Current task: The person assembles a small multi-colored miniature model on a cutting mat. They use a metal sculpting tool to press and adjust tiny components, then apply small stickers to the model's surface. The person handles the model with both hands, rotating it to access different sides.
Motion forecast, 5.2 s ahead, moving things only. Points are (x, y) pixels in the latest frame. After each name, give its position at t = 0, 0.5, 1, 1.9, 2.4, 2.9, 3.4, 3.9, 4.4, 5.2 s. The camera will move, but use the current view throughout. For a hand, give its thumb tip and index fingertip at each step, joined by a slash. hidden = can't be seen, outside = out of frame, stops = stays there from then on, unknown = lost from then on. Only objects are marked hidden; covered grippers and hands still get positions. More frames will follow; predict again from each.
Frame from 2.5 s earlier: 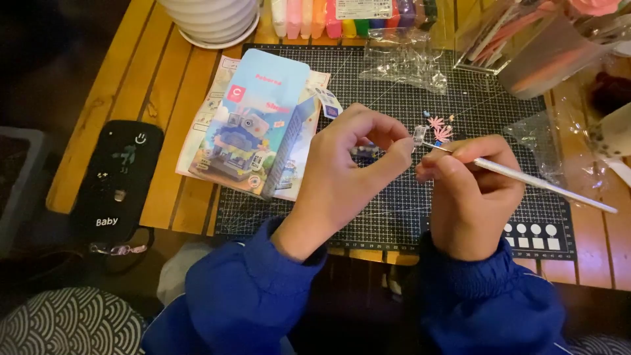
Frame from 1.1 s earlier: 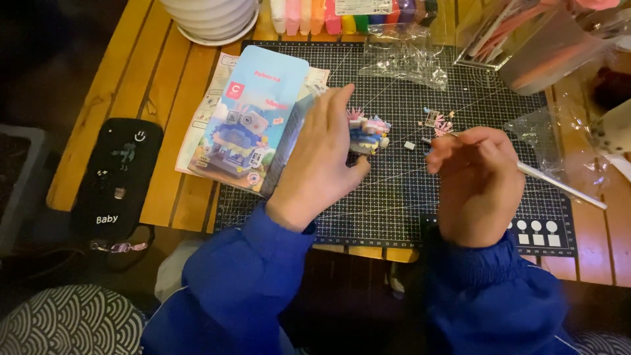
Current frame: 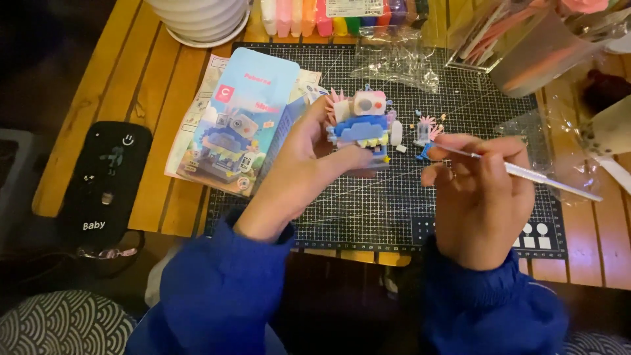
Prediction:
multi-colored miniature block model: (362, 130) (362, 134) (374, 141) (377, 143) (378, 147) (375, 146) (363, 139) (355, 138) (341, 121) (335, 107)
metal needle sculpting tool: (520, 172) (509, 176) (516, 197) (504, 204) (497, 204) (506, 198) (514, 188) (496, 183) (487, 176) (474, 172)
small white sticker with black characters: (424, 131) (422, 146) (440, 110) (435, 110) (430, 109) (445, 104) (435, 113) (414, 146) (409, 144) (396, 156)
left hand: (373, 153)/(367, 122) (374, 159)/(365, 126) (384, 163)/(381, 128) (384, 164)/(385, 130) (385, 166)/(389, 131) (383, 166)/(381, 134) (378, 154)/(375, 127) (377, 154)/(372, 127) (363, 143)/(358, 115) (356, 137)/(353, 110)
right hand: (490, 156)/(477, 154) (487, 165)/(472, 161) (487, 165)/(474, 150) (457, 161)/(457, 155) (419, 175)/(451, 161) (434, 171)/(468, 155) (492, 165)/(470, 147) (478, 175)/(471, 169) (466, 166)/(465, 169) (449, 168)/(454, 167)

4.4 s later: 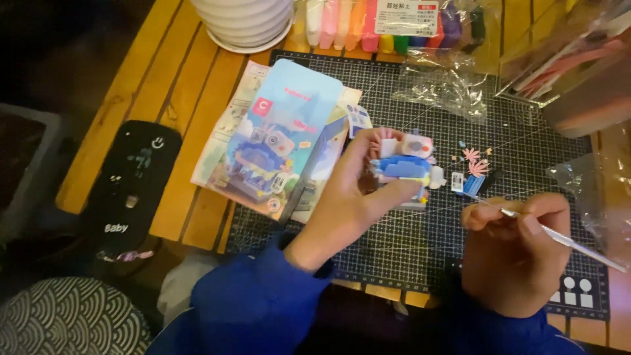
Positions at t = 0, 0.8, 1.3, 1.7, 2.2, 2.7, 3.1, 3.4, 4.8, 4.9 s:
metal needle sculpting tool: (548, 233) (533, 226) (519, 220) (517, 220) stops
small white sticker with black characters: (457, 182) (441, 193) (430, 184) stops
right hand: (524, 218)/(522, 220) (502, 216)/(508, 216) (489, 211)/(498, 211) stops

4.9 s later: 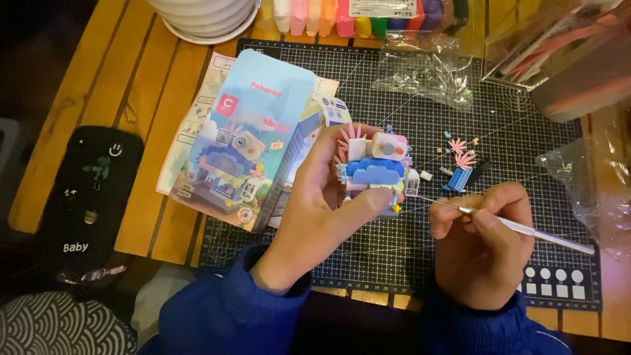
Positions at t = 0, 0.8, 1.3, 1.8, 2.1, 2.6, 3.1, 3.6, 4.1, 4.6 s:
multi-colored miniature block model: (375, 172) (375, 173) (372, 175) (368, 174) (365, 174) (364, 174) (362, 176) (361, 175) stops
metal needle sculpting tool: (506, 223) (504, 223) (502, 224) (500, 224) (497, 222) (495, 220) (492, 220) stops
small white sticker with black characters: (412, 185) (412, 186) (409, 186) (407, 188) (406, 189) (405, 188) (401, 187) stops
left hand: (389, 190)/(379, 146) (392, 192)/(378, 148) (397, 194)/(373, 152) (396, 191)/(368, 153) (397, 191)/(365, 154) (401, 192)/(366, 152) (399, 190)/(365, 154) (393, 188)/(363, 153) (392, 184)/(366, 153) (385, 176)/(362, 146)
right hand: (476, 214)/(483, 212) (473, 214)/(482, 212) (472, 213)/(481, 214) (471, 212)/(478, 213) (469, 212)/(476, 213) (467, 210)/(473, 213) (466, 211)/(471, 212) stops

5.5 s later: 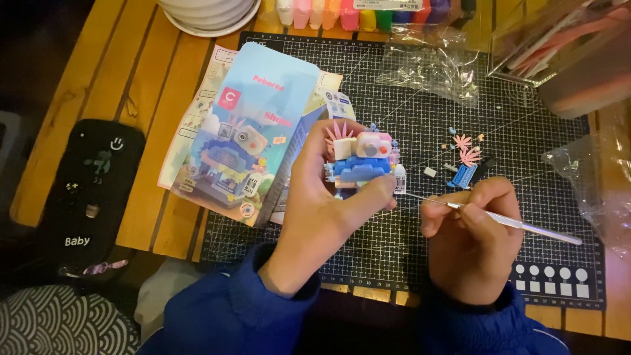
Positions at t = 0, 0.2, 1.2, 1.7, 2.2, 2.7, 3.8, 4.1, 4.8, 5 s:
left hand: (392, 177)/(370, 144) (391, 178)/(369, 145) (393, 182)/(369, 145) (396, 184)/(368, 146) (397, 185)/(368, 148) (396, 184)/(368, 147) (393, 183)/(366, 156) (394, 183)/(366, 157) (394, 183)/(362, 153) (393, 183)/(362, 154)
right hand: (466, 206)/(472, 207) (464, 208)/(472, 207) (464, 207)/(471, 206) (465, 208)/(471, 207) (465, 209)/(471, 208) (462, 208)/(469, 209) (461, 212)/(469, 210) (460, 211)/(468, 212) (462, 201)/(460, 204) (463, 200)/(457, 203)

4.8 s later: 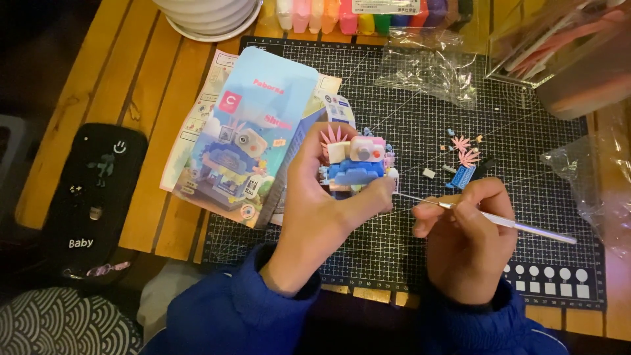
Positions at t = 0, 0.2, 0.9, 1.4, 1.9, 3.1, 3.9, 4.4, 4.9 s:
multi-colored miniature block model: (357, 171) (357, 170) (355, 172) (355, 173) (353, 173) (382, 187) (388, 185) stops
metal needle sculpting tool: (486, 217) (485, 217) (483, 219) (481, 218) (480, 222) (498, 212) (494, 206) (491, 204) (483, 204)
small white sticker with black characters: (395, 183) (396, 183) (395, 184) (395, 185) (392, 185) (415, 200) stops
left hand: (392, 181)/(362, 152) (392, 180)/(361, 153) (391, 183)/(359, 156) (391, 183)/(359, 156) (389, 186)/(359, 155) (391, 184)/(394, 163) (394, 184)/(393, 166) (392, 181)/(392, 165) (394, 181)/(393, 160)
right hand: (461, 199)/(459, 202) (461, 198)/(456, 201) (459, 199)/(451, 208) (463, 196)/(460, 218) (465, 192)/(454, 223) (428, 211)/(434, 188) (424, 208)/(436, 184) (428, 201)/(436, 182) (441, 193)/(432, 184)

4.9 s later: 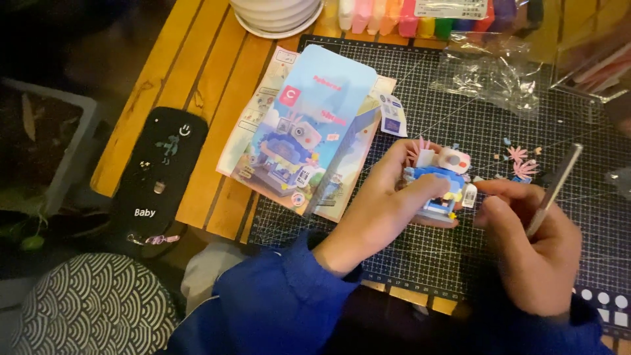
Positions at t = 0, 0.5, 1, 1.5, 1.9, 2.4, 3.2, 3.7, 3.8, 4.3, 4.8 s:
metal needle sculpting tool: (540, 214) (533, 209) (524, 211) (525, 208) (520, 210) (519, 208) (518, 209) (519, 210) (520, 209) (522, 204) (518, 204)
left hand: (447, 180)/(446, 160) (452, 177)/(449, 157) (450, 178)/(451, 157) (449, 177)/(450, 155) (448, 176)/(452, 154) (445, 174)/(452, 152) (451, 177)/(450, 153) (456, 184)/(455, 160) (460, 191)/(460, 161) (445, 175)/(446, 154) (450, 173)/(451, 146)
right hand: (492, 198)/(483, 189) (487, 202)/(472, 204) (469, 204)/(470, 203) (487, 197)/(469, 208) (469, 202)/(466, 201) (484, 199)/(465, 197) (459, 201)/(463, 199) (473, 201)/(464, 207) (474, 203)/(466, 211) (488, 200)/(464, 199) (465, 196)/(460, 193)

